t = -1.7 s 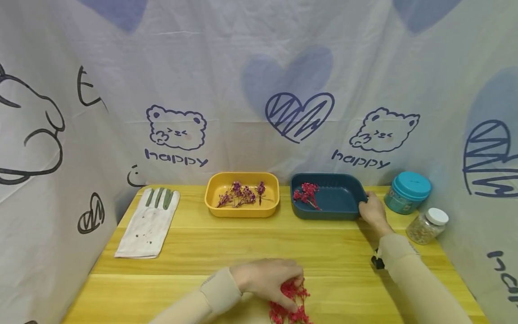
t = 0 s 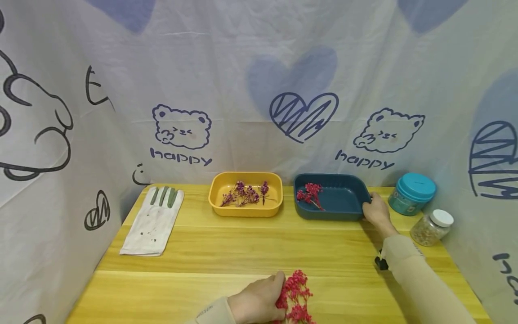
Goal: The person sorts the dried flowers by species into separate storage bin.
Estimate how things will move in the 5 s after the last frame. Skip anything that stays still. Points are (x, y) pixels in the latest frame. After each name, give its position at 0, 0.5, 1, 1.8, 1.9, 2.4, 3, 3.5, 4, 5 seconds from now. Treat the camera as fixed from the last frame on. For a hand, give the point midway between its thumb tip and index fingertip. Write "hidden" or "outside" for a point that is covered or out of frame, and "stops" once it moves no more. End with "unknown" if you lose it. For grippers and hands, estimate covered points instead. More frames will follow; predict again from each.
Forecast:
red dried flower sprig: (282, 299) (275, 289) (271, 267) (281, 213) (284, 206) (298, 188) (311, 185) (319, 187) (322, 190) (322, 195)
left hand: (283, 296) (277, 288) (276, 265) (285, 208) (288, 201) (298, 182) (309, 179) (318, 184) (320, 183) (312, 185)

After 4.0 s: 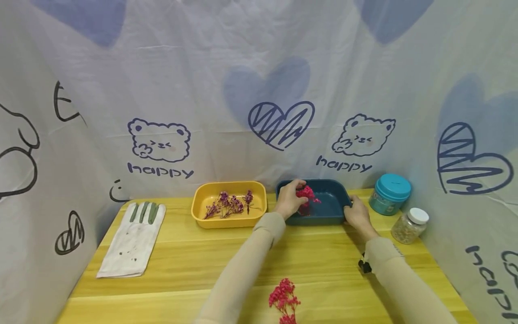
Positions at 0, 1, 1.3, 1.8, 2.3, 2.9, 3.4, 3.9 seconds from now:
left hand: (302, 189) (294, 190) (297, 214) (297, 243) (290, 289) (288, 306) (289, 302) (290, 281)

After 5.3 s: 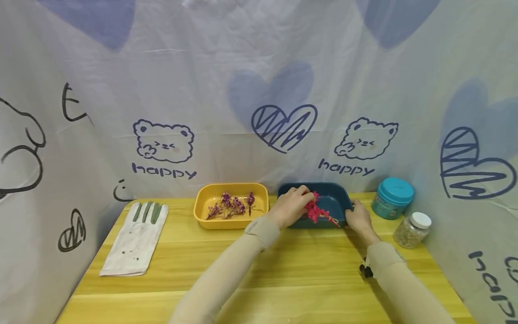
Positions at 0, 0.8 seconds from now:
left hand: (308, 204) (319, 194)

